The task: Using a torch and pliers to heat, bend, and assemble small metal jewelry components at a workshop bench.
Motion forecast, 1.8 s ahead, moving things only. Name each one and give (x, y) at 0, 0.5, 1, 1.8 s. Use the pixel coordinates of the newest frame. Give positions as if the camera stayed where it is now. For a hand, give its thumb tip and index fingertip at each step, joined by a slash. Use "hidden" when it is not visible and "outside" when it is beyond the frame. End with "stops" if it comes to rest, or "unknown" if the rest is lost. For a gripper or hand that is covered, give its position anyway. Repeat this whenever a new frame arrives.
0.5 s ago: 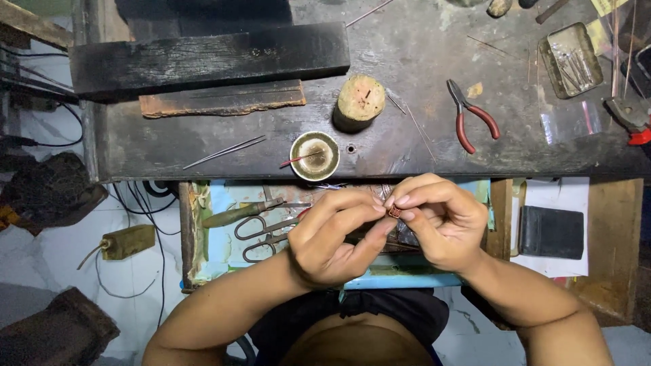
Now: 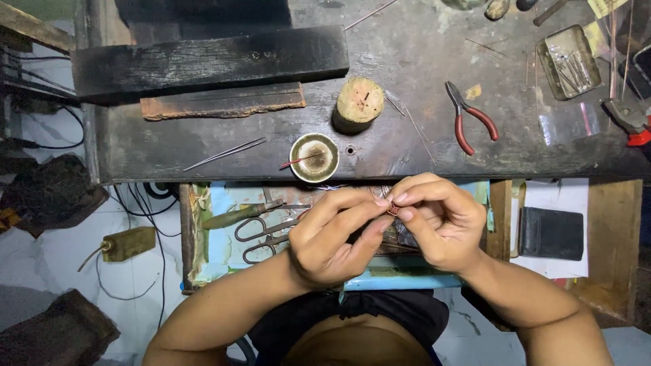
small copper jewelry piece: (393, 209) (392, 208) (392, 208) (365, 177)
left hand: (386, 211)/(385, 203) (383, 209)/(383, 201) (286, 175)/(277, 150) (275, 162)/(281, 161)
right hand: (400, 208)/(401, 204) (400, 212)/(402, 203) (399, 209)/(399, 201) (370, 174)/(369, 169)

